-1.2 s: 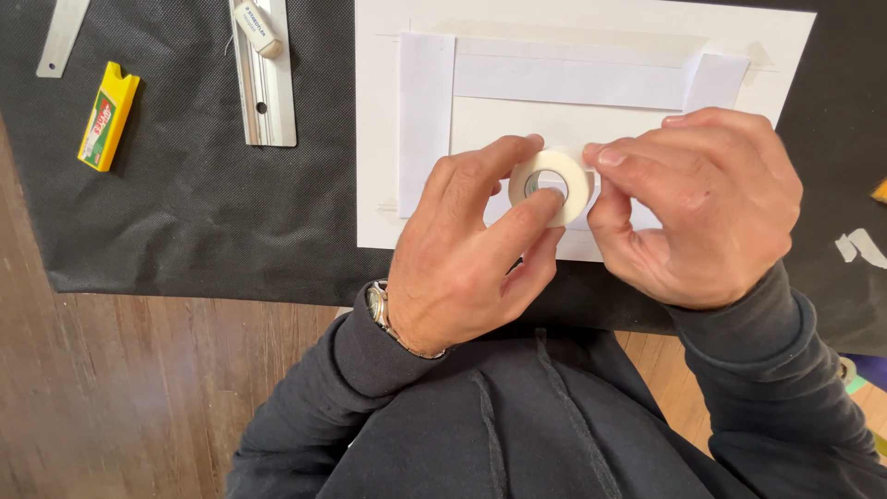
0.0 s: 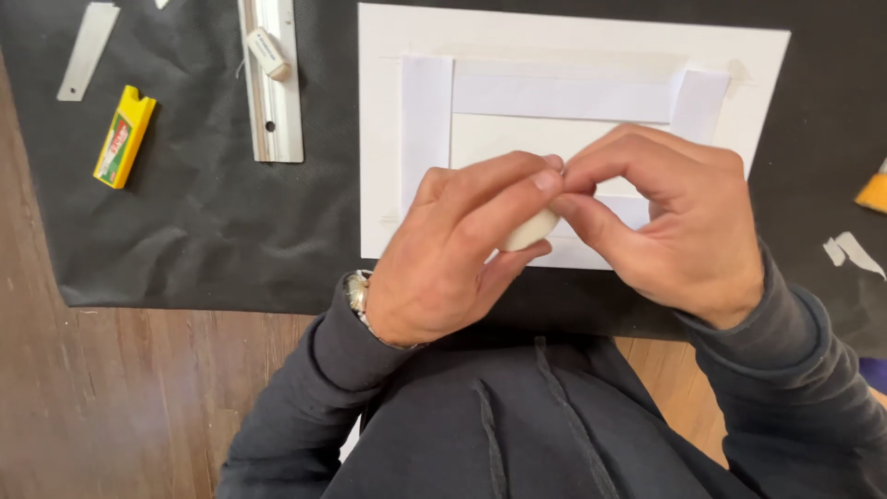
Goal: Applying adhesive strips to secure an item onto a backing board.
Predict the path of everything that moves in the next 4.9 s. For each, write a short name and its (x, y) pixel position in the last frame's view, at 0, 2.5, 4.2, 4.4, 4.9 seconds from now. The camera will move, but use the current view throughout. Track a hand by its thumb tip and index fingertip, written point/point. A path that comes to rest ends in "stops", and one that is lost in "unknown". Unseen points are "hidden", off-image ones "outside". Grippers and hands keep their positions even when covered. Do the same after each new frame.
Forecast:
white tape roll: (531, 227) (532, 100) hidden hidden hidden
strip of translucent white tape: hidden (558, 36) hidden (614, 126) (492, 262)
left hand: (538, 250)/(553, 177) (547, 97)/(563, 1) (495, 44)/(489, 25) (543, 185)/(544, 167) (454, 301)/(445, 289)

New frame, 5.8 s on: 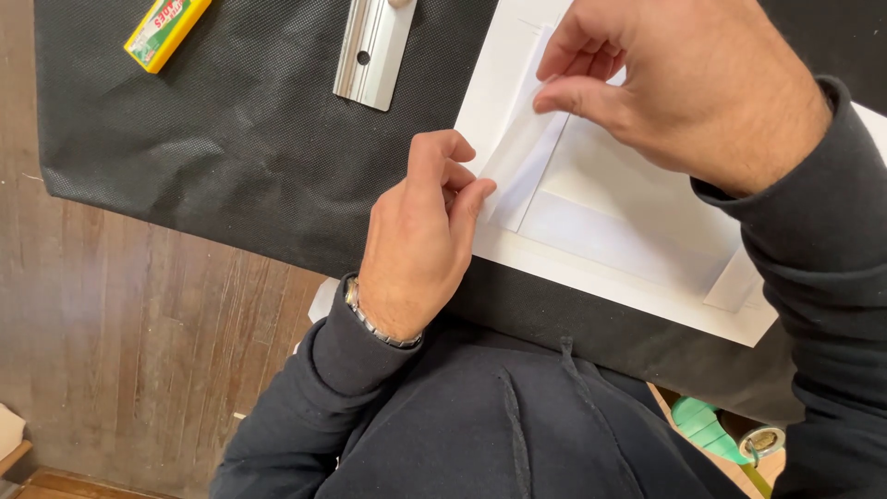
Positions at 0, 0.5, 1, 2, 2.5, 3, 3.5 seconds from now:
strip of translucent white tape: (511, 143) (509, 137) (506, 129) (507, 123) (500, 113) (498, 113) (510, 98)
left hand: (485, 184)/(460, 150) (494, 172)/(466, 151) (483, 168)/(453, 144) (487, 168)/(489, 154) (488, 154)/(497, 137) stops
right hand: (543, 99)/(561, 67) (526, 102)/(557, 69) (526, 92)/(545, 58) (521, 89)/(545, 64) (513, 71)/(543, 55) (509, 70)/(543, 52) (526, 53)/(574, 23)

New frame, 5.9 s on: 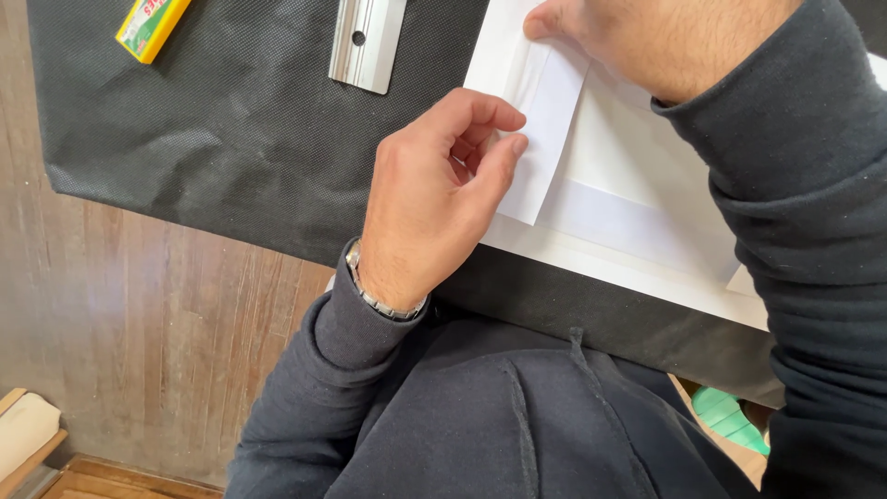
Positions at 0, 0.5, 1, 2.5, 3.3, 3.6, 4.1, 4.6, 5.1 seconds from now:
strip of translucent white tape: (524, 83) (522, 67) (562, 125) (603, 104) (548, 163) (535, 159) (532, 150) (534, 148) (547, 139)
folded white paper strip: (549, 114) (550, 108) (621, 148) (641, 131) (567, 169) (558, 155) (552, 154) (553, 152) (561, 147)
left hand: (517, 139)/(514, 122) (514, 126)/(513, 111) (540, 221)/(540, 173) (560, 186)/(525, 183) (485, 223)/(488, 213) (494, 233)/(503, 208) (496, 219)/(496, 201) (500, 217)/(494, 201) (491, 221)/(502, 199)

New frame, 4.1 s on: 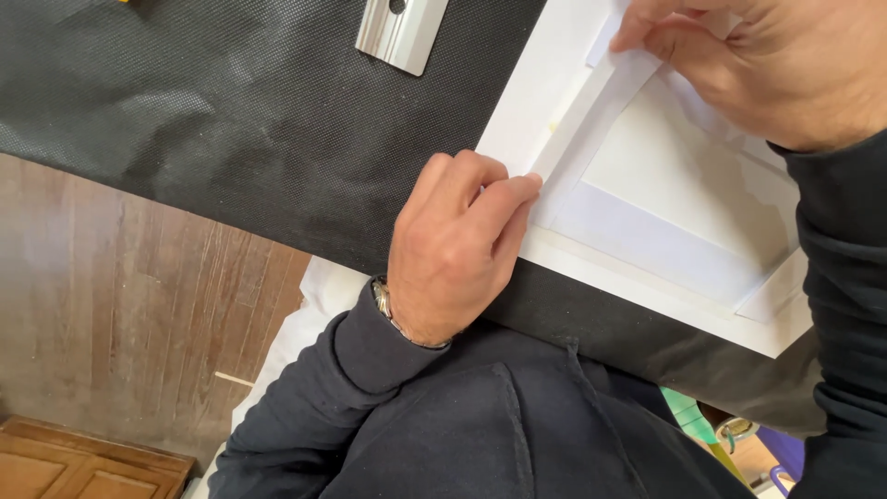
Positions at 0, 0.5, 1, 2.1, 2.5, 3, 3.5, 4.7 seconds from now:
strip of translucent white tape: (572, 121) (576, 118) (592, 109) (573, 116) (577, 114) (580, 113) (581, 107) (577, 104)
right hand: (648, 31)/(639, 48) (653, 24)/(635, 50) (661, 24)/(647, 22) (678, 41)/(642, 33) (662, 35)/(649, 35) (655, 42)/(636, 23) (654, 37)/(636, 18) (650, 31)/(630, 9)

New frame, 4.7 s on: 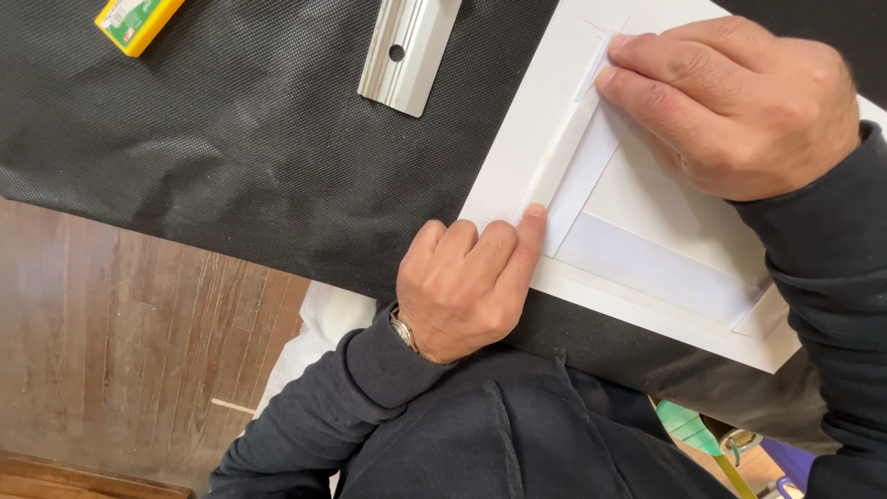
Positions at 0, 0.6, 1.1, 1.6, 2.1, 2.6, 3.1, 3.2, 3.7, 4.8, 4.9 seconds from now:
right hand: (628, 83)/(608, 65) (627, 80)/(607, 63) (624, 84)/(609, 68) (627, 81)/(608, 69) (623, 82)/(604, 73) (631, 70)/(618, 76) (634, 72)/(620, 73) (634, 73)/(620, 75) (642, 78)/(618, 76) (641, 87)/(628, 82) (623, 100)/(623, 85)

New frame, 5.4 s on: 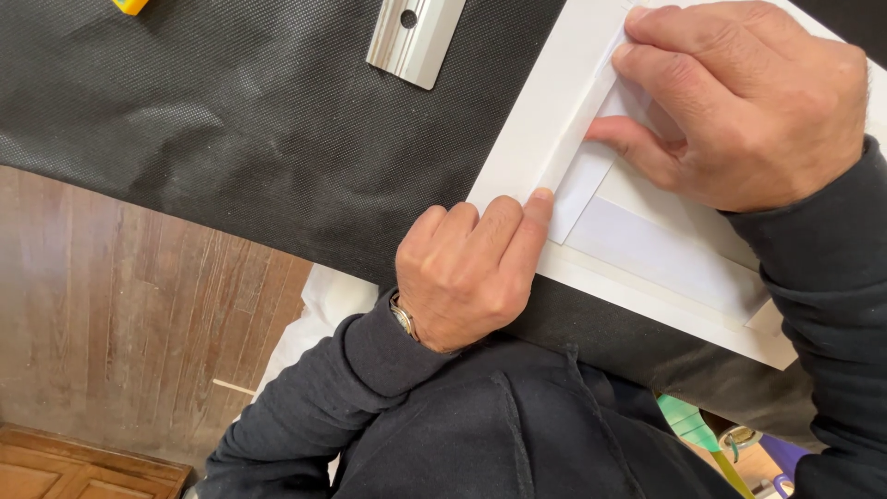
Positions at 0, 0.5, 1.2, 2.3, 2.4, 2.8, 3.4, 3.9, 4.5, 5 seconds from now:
white tape roll: hidden hidden hidden hidden hidden hidden hidden hidden outside (724, 229)
strip of translucent white tape: (577, 128) (577, 126) (589, 112) (582, 104) (579, 105) (578, 109) (682, 99) stops
folded white paper strip: (599, 143) (599, 142) (607, 139) (612, 115) (616, 109) (603, 130) (718, 115) stops
left hand: (522, 213)/(539, 181) (519, 215)/(537, 181) (527, 197)/(546, 155) (542, 223)/(533, 158) (544, 229)/(532, 170) (535, 240)/(523, 190) (544, 247)/(536, 207) (540, 255)/(535, 218) (560, 234)/(592, 192) (682, 245)/(714, 200)
right hand: (605, 120)/(645, 63) (602, 119)/(642, 62) (597, 120)/(643, 66) (632, 136)/(637, 81) (602, 195)/(586, 139) (625, 135)/(615, 17) (596, 226)/(564, 160) (767, 32)/outside (738, 8)/outside (701, 259)/(746, 202)

